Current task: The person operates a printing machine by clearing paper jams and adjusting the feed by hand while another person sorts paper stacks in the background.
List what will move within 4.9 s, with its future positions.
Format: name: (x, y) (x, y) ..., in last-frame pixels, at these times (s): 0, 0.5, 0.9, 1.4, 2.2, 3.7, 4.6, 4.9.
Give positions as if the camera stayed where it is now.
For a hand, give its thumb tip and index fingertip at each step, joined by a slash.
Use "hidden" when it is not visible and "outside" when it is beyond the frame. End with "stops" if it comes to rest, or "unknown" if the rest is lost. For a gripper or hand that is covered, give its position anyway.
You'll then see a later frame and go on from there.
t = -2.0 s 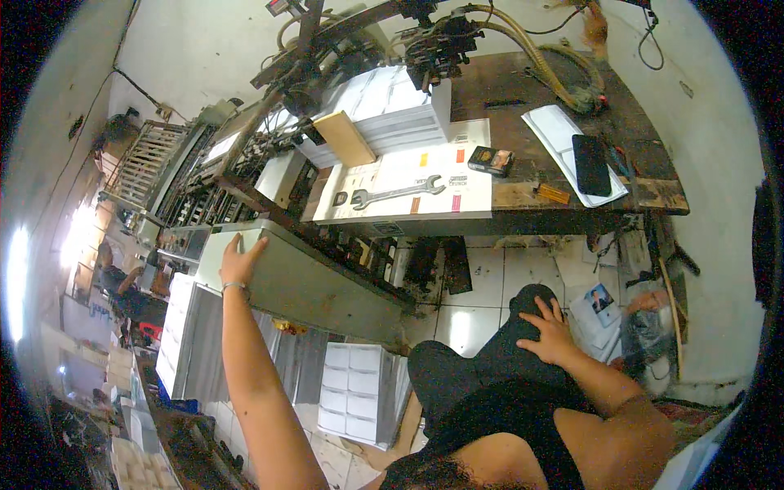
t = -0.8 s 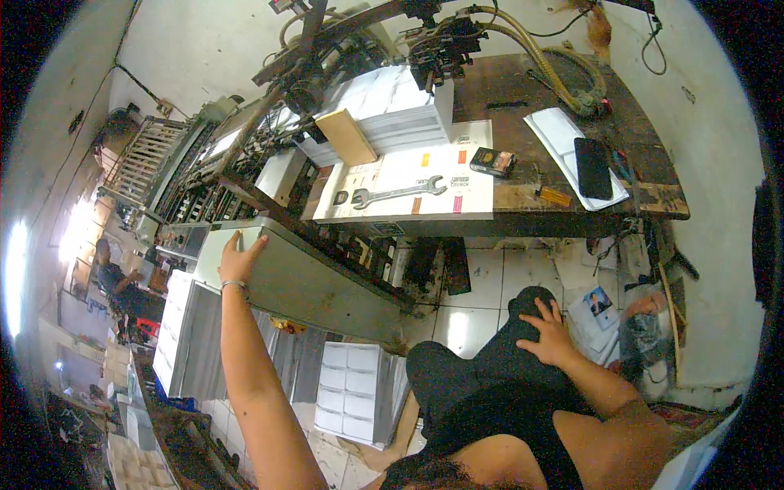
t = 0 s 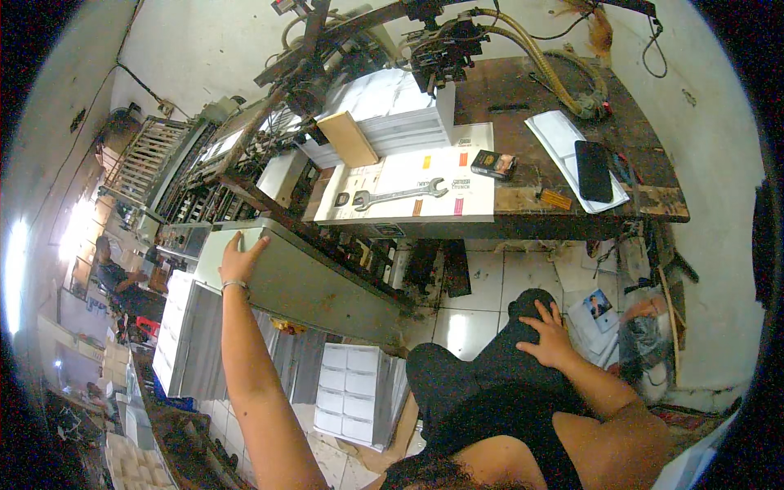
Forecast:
left hand: (265, 240)/(238, 233) (266, 240)/(239, 234) (265, 240)/(239, 234) (265, 242)/(239, 236) (141, 484)/(155, 452) (304, 489)/(310, 417) outside (411, 427)/(421, 356)

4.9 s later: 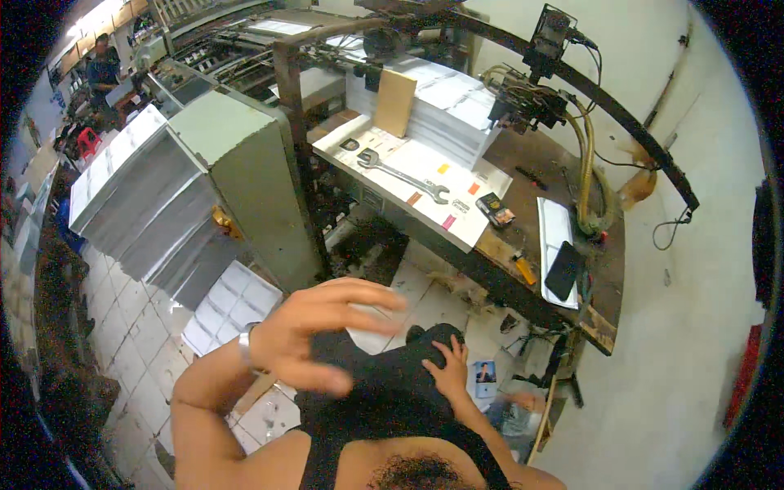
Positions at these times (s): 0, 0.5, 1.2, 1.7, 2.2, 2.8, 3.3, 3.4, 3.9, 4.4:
left hand: (352, 396)/(390, 331) (310, 422)/(358, 377) stops

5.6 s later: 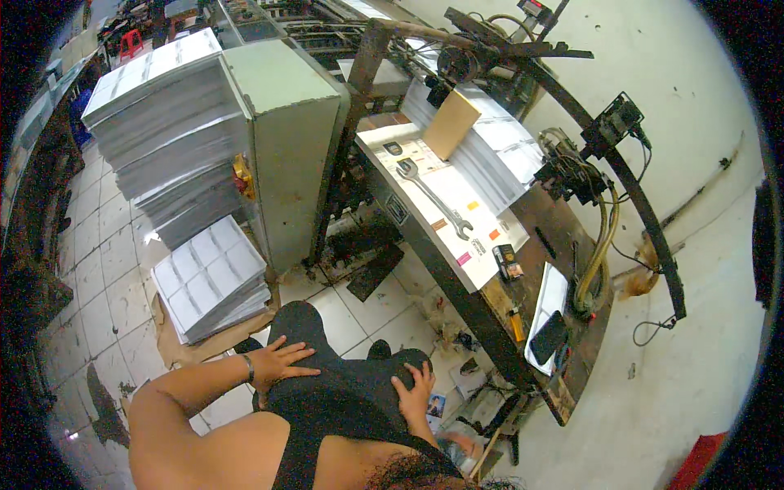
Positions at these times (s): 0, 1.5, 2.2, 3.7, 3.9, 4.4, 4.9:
left hand: (260, 401)/(320, 374) (341, 309)/(374, 300) unknown

